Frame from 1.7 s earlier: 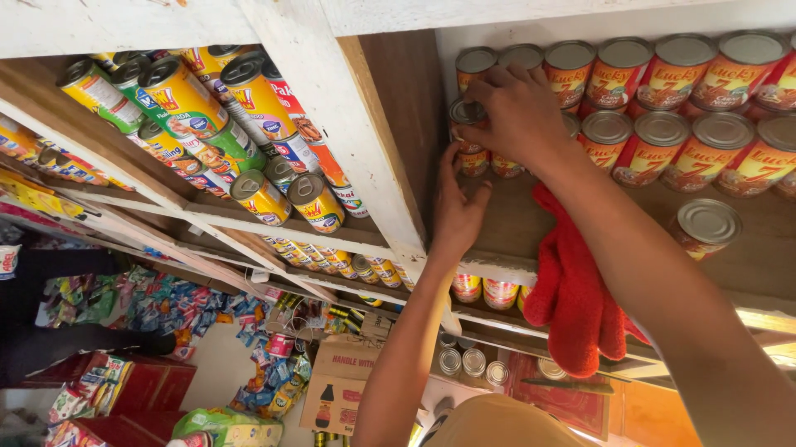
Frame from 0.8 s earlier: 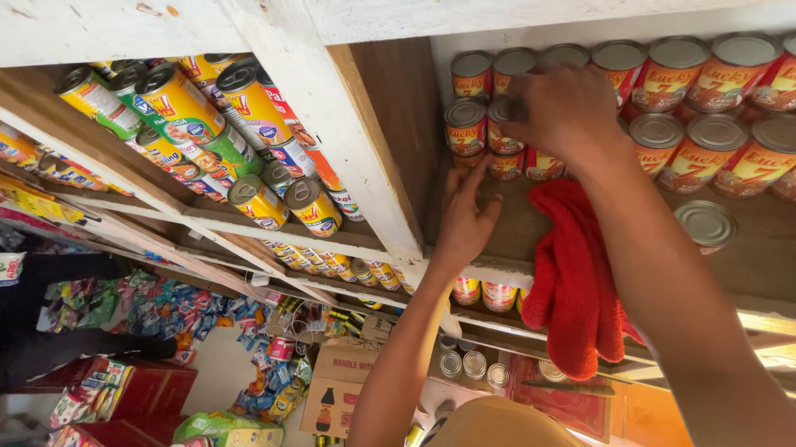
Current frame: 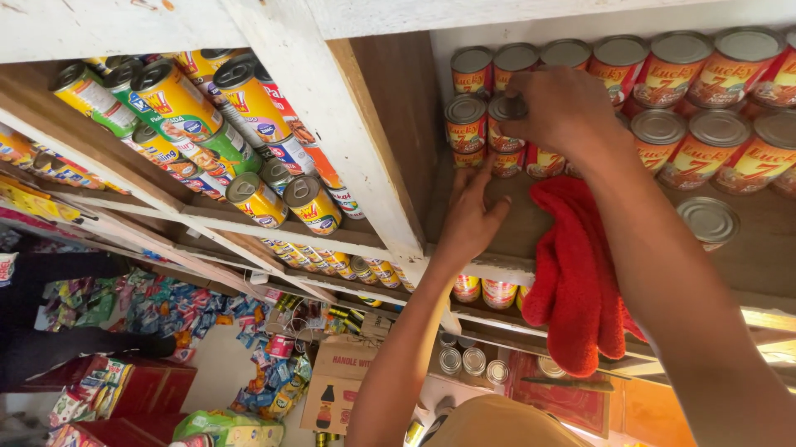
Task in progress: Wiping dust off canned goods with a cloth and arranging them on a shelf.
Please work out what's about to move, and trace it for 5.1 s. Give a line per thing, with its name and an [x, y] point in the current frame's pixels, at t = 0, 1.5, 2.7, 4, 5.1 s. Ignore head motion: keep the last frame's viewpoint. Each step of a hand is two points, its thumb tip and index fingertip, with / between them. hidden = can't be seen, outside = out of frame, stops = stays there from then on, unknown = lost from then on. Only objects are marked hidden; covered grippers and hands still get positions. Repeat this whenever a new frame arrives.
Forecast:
red knit glove used as a cloth: [575, 276] [642, 342] [768, 342] [671, 304] [697, 313]
red and yellow Lucky 7 can: [705, 225] [705, 225] [691, 243] [652, 211] [672, 213]
red and yellow Lucky 7 can: [506, 124] [528, 120] stops
left hand: [503, 203]/[493, 154] [660, 253]/[681, 202] [714, 278]/[721, 215] [657, 227]/[652, 196] [699, 236]/[682, 191]
right hand: [507, 128]/[519, 99] [700, 318]/[700, 305] [747, 285]/[738, 269] [680, 243]/[745, 199] [693, 248]/[737, 206]

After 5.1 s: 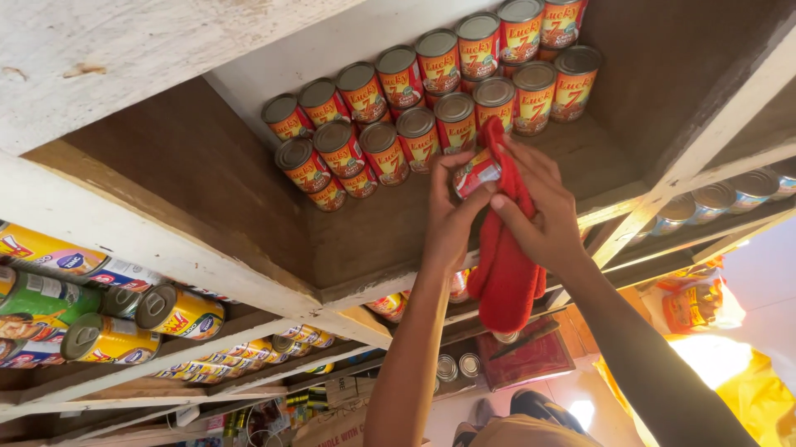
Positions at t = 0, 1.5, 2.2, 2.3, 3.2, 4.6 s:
red and yellow Lucky 7 can: [476, 174] [513, 178] [489, 170] [506, 175] [478, 177] [496, 166]
left hand: [497, 183]/[472, 154] [528, 212]/[507, 146] [510, 193]/[478, 141] [521, 203]/[501, 145] [496, 188]/[472, 147] [508, 189]/[482, 141]
right hand: [489, 197]/[497, 152] [546, 156]/[519, 183] [509, 191]/[512, 136] [526, 176]/[523, 128] [519, 190]/[487, 168] [524, 186]/[518, 139]

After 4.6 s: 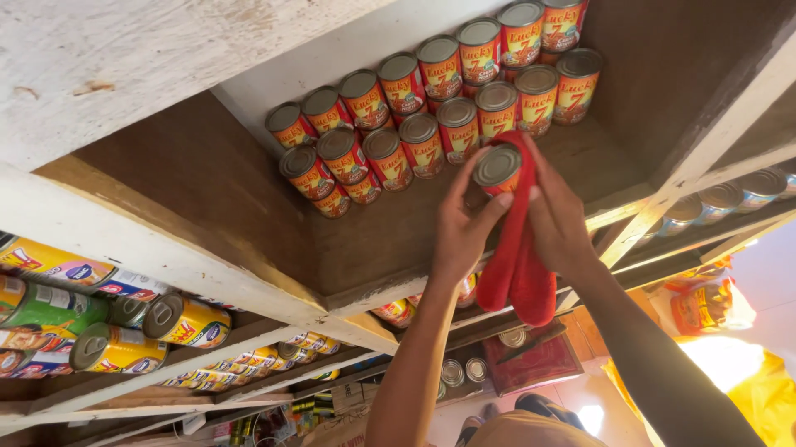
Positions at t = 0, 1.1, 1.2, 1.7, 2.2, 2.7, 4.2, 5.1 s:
red knit glove used as a cloth: [520, 248] [520, 261] [521, 257] [510, 258] [508, 253] [514, 248] [514, 256] [501, 264]
red and yellow Lucky 7 can: [499, 171] [495, 173] [495, 170] [466, 177] [458, 175] [492, 177] [486, 181] [481, 190]
left hand: [511, 193]/[485, 146] [508, 194]/[483, 149] [497, 188]/[475, 149] [470, 174]/[459, 157] [465, 176]/[453, 148] [524, 207]/[482, 145] [520, 200]/[484, 151] [500, 210]/[480, 159]
right hand: [527, 191]/[521, 144] [489, 220]/[517, 141] [489, 217]/[519, 142] [500, 206]/[498, 181] [516, 214]/[488, 189] [512, 209]/[515, 154] [513, 197]/[508, 154] [489, 209]/[473, 180]

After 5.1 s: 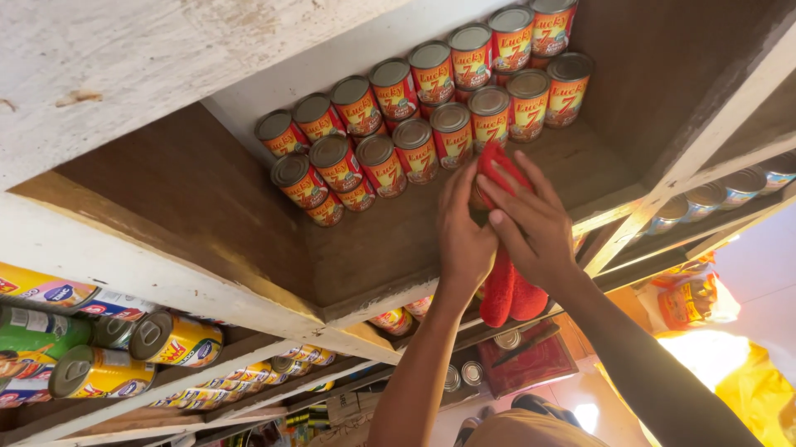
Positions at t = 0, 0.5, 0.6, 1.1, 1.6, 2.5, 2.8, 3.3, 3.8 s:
red knit glove used as a cloth: [507, 267] [512, 257] [514, 262] [524, 246] [515, 247] [557, 243] stops
red and yellow Lucky 7 can: [484, 191] [483, 181] [477, 180] [430, 185] [447, 186] [571, 41] [603, 30] [592, 36] [585, 41]
left hand: [504, 212]/[483, 161] [487, 190]/[470, 153] [476, 187]/[463, 155] [430, 190]/[395, 173] [461, 179]/[412, 174] [589, 61]/[549, 10] [615, 39]/outside [601, 65]/outside [585, 82]/[551, 5]
right hand: [495, 211]/[479, 182] [511, 202]/[511, 147] [496, 209]/[507, 149] [481, 159]/[520, 136] [491, 203]/[486, 160] [600, 138]/[616, 79] [588, 150]/[611, 82] [572, 143]/[595, 78] [572, 143]/[596, 76]

